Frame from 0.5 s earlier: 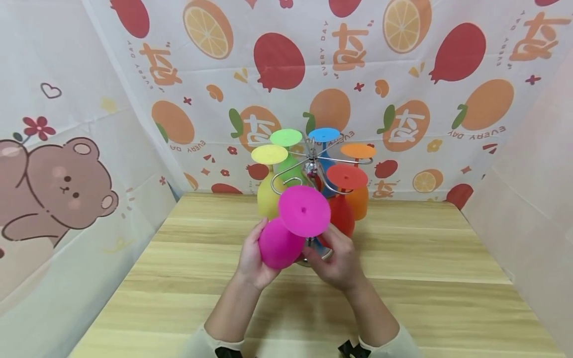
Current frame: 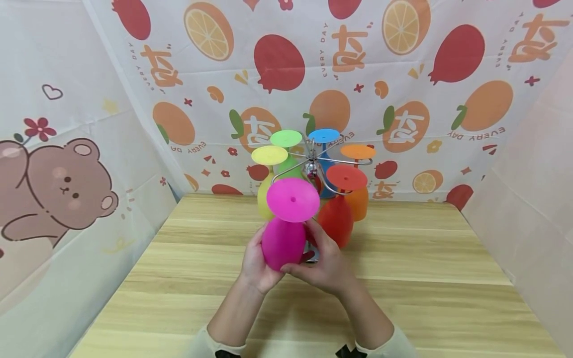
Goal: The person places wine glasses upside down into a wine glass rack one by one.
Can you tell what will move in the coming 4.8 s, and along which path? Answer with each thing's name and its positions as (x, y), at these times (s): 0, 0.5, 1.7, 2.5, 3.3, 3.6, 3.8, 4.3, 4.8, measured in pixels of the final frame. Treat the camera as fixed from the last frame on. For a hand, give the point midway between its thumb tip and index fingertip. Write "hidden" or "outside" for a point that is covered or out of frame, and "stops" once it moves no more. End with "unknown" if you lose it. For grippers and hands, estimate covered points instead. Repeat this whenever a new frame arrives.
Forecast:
magenta plastic wine glass: (286, 230) (289, 228) (295, 219) (297, 213) (295, 210) (292, 210) (290, 211) (287, 214) (287, 217)
left hand: (263, 219) (263, 219) (274, 223) (271, 221) (269, 216) (267, 216) (266, 216) (265, 219) (266, 225)
right hand: (275, 241) (276, 239) (284, 231) (288, 230) (284, 226) (283, 225) (282, 226) (278, 230) (278, 233)

